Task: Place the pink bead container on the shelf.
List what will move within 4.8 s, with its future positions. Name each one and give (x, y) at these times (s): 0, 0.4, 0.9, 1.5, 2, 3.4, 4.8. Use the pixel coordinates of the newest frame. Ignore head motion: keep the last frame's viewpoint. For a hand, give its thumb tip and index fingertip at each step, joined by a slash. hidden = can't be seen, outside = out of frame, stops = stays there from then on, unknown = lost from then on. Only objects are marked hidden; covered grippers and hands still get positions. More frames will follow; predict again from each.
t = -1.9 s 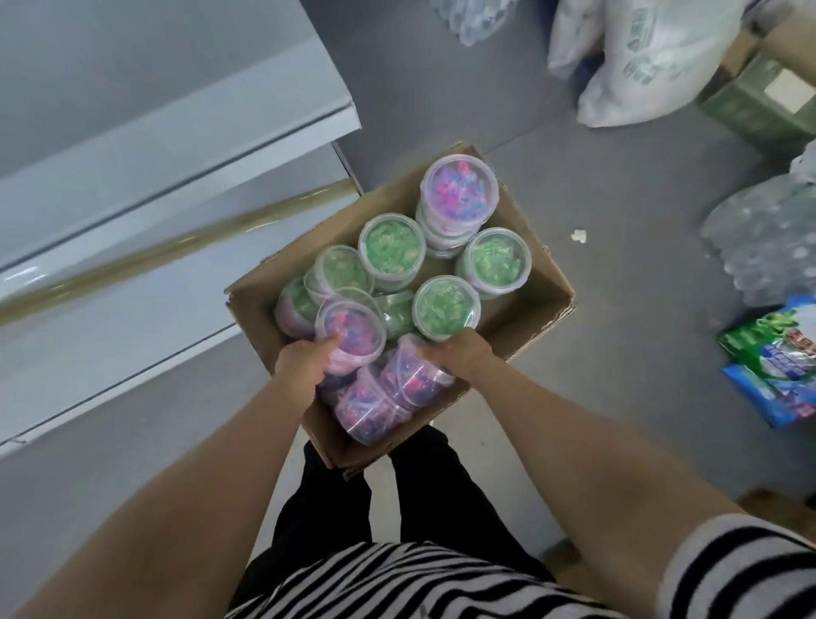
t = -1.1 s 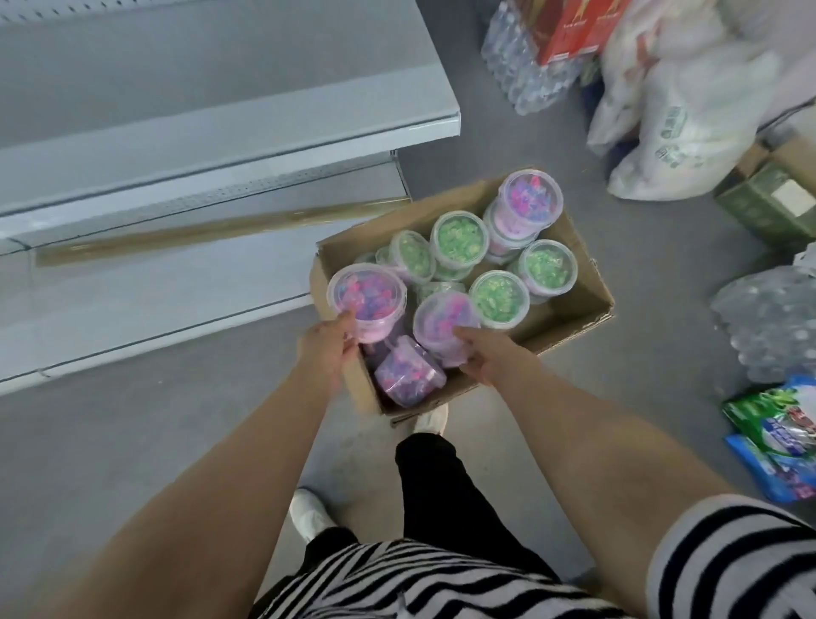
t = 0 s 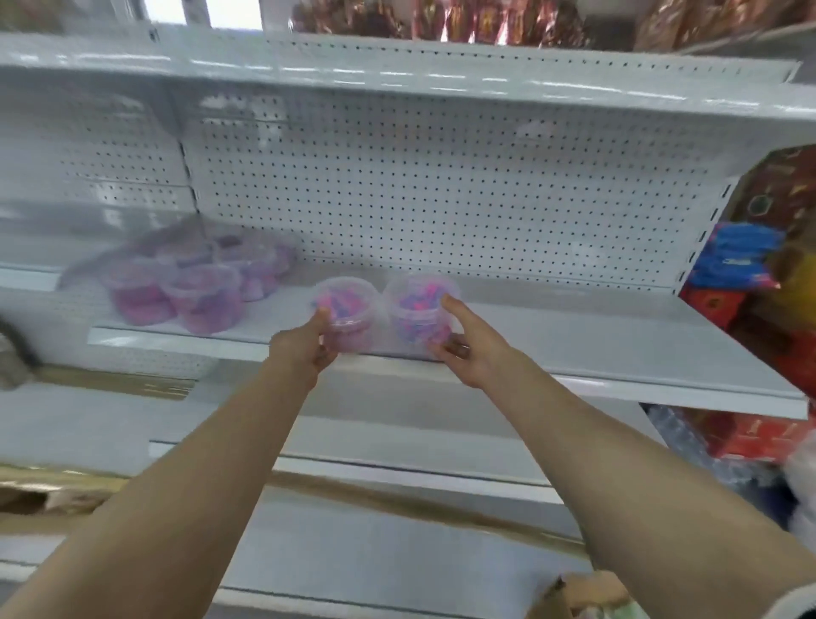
pink bead container: (345, 314) (325, 265) (317, 259) (312, 258) (312, 254) (320, 249) (309, 238)
pink bead container: (422, 310) (382, 253) (359, 248) (357, 258) (354, 254) (357, 247) (342, 234)
left hand: (327, 305)/(327, 328) (317, 257)/(315, 278) (311, 251)/(308, 270) (310, 249)/(303, 273) (330, 256)/(320, 252) (328, 254)/(329, 247) (329, 249)/(327, 241)
right hand: (438, 298)/(440, 319) (389, 252)/(394, 271) (372, 249)/(378, 265) (375, 254)/(391, 280) (373, 269)/(378, 258) (379, 266)/(383, 254) (368, 249)/(390, 237)

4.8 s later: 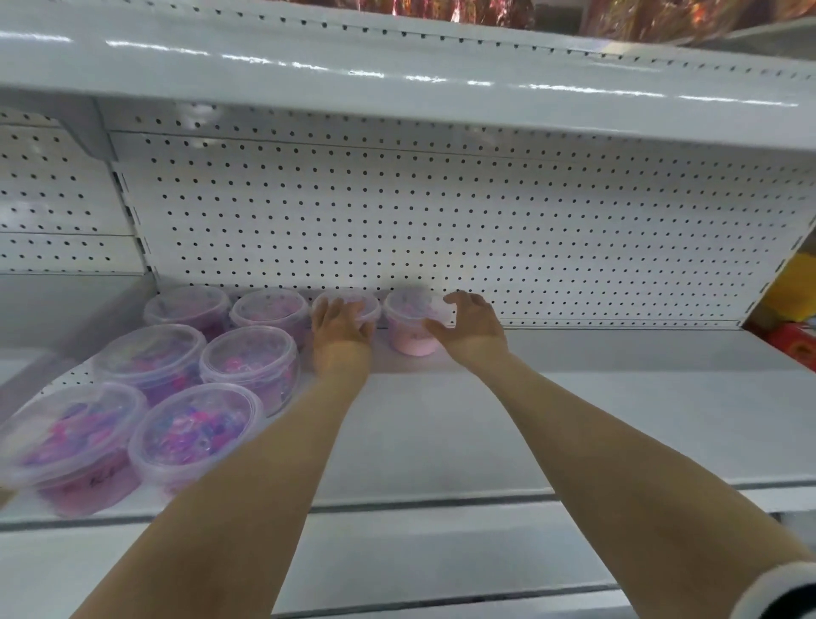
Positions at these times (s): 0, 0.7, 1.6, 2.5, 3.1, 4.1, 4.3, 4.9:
pink bead container: hidden outside outside outside outside outside outside (417, 448)
pink bead container: hidden outside outside outside outside outside (628, 517) (501, 405)
left hand: (366, 320)/(358, 305) outside outside outside outside outside (420, 580)/(410, 600) (373, 410)/(371, 437)
right hand: (427, 320)/(448, 298) outside outside outside outside (793, 617)/(725, 597) (665, 492)/(628, 498) (512, 379)/(522, 401)

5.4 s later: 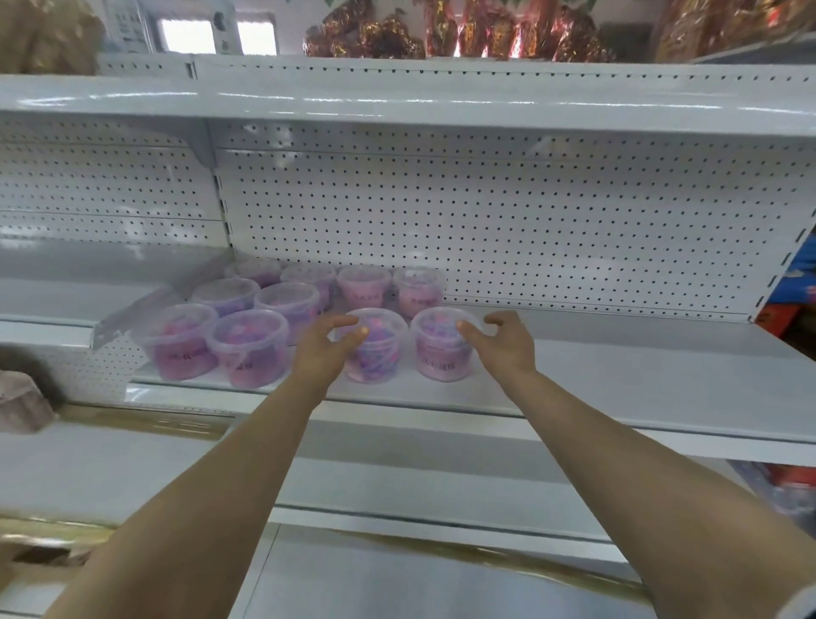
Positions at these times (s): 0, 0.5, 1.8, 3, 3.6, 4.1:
pink bead container: (374, 345) (364, 348) (333, 305) (357, 384) hidden hidden
pink bead container: (444, 342) (439, 345) (393, 313) (439, 384) hidden hidden
left hand: (366, 328)/(359, 321) (353, 355)/(359, 329) (366, 317)/(343, 301) outside/(763, 505) outside outside
right hand: (458, 323)/(483, 322) (428, 339)/(442, 328) (402, 318)/(413, 309) outside outside outside

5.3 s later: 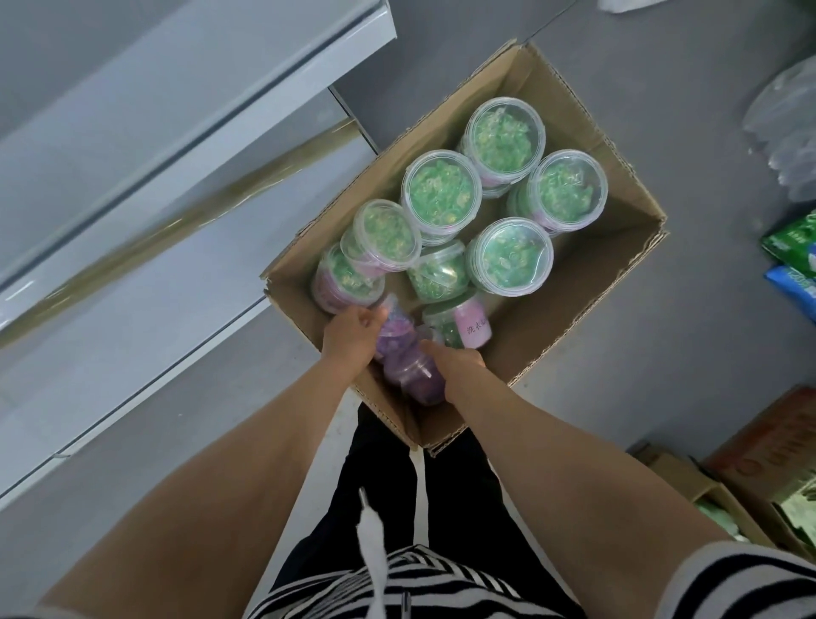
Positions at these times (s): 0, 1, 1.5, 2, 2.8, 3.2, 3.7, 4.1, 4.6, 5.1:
pink bead container: (393, 328) (392, 318) (390, 324) (386, 333) (312, 362) outside hidden hidden hidden hidden
pink bead container: (417, 370) (457, 322) (460, 326) (472, 348) (423, 376) (79, 448) hidden hidden hidden hidden
left hand: (385, 306)/(373, 320) (386, 326)/(352, 319) unknown
right hand: (417, 338)/(460, 360) (479, 316)/(486, 336) (481, 320)/(488, 341) (491, 348)/(494, 363) (448, 375)/(458, 373) (165, 431)/(243, 375) unknown

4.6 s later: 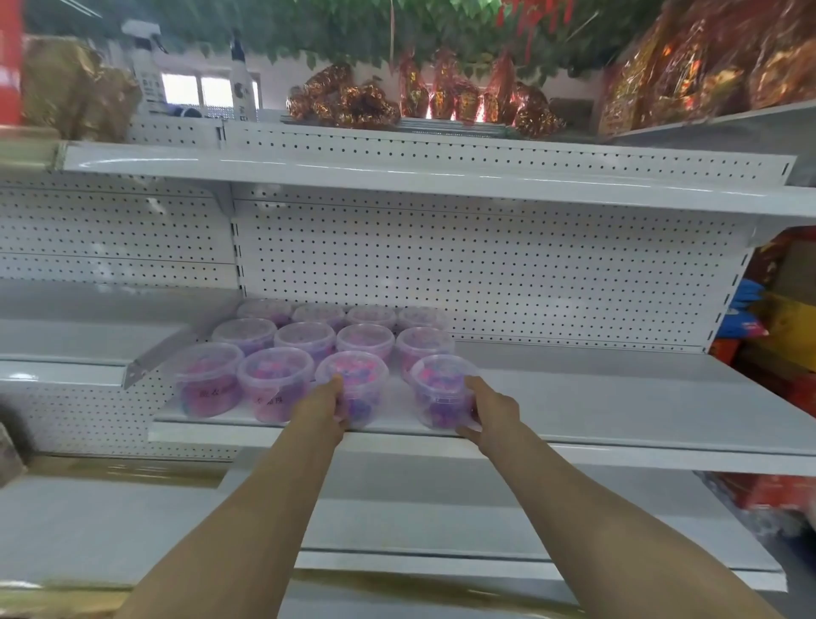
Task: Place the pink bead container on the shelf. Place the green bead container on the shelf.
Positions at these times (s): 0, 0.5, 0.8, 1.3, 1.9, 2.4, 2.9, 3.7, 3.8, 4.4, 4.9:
green bead container: outside outside outside outside outside outside outside outside outside outside (735, 479)
left hand: (344, 376)/(339, 384) (350, 367)/(341, 392) (450, 378)/(434, 388) outside outside outside outside outside outside outside (751, 482)/(748, 495)
right hand: (461, 379)/(465, 396) (464, 370)/(474, 395) (527, 390)/(552, 379) outside outside outside outside outside outside outside outside

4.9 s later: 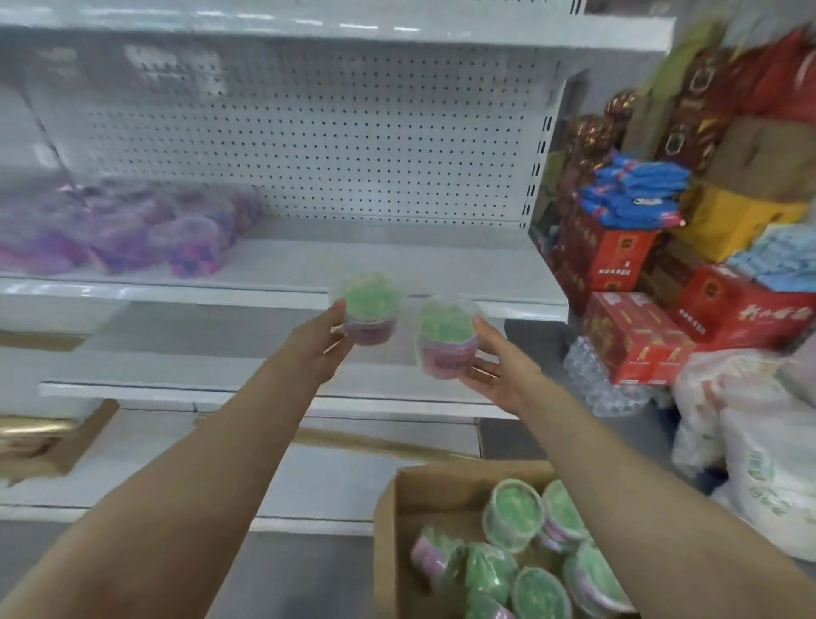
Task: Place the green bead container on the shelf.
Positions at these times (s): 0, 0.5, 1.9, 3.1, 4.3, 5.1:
green bead container: (370, 308) (288, 231) (274, 214) (280, 198) (240, 188) (204, 215)
green bead container: (447, 337) (359, 239) (334, 220) (320, 198) (322, 212) (322, 212)
left hand: (349, 303)/(347, 313) (273, 224)/(276, 240) (289, 219)/(279, 206) (292, 210)/(281, 200) (267, 210)/(264, 197) (405, 335)/(400, 319)
right hand: (472, 322)/(464, 342) (375, 220)/(379, 250) (344, 201)/(356, 229) (304, 203)/(346, 173) (310, 200)/(341, 189) (468, 364)/(509, 365)

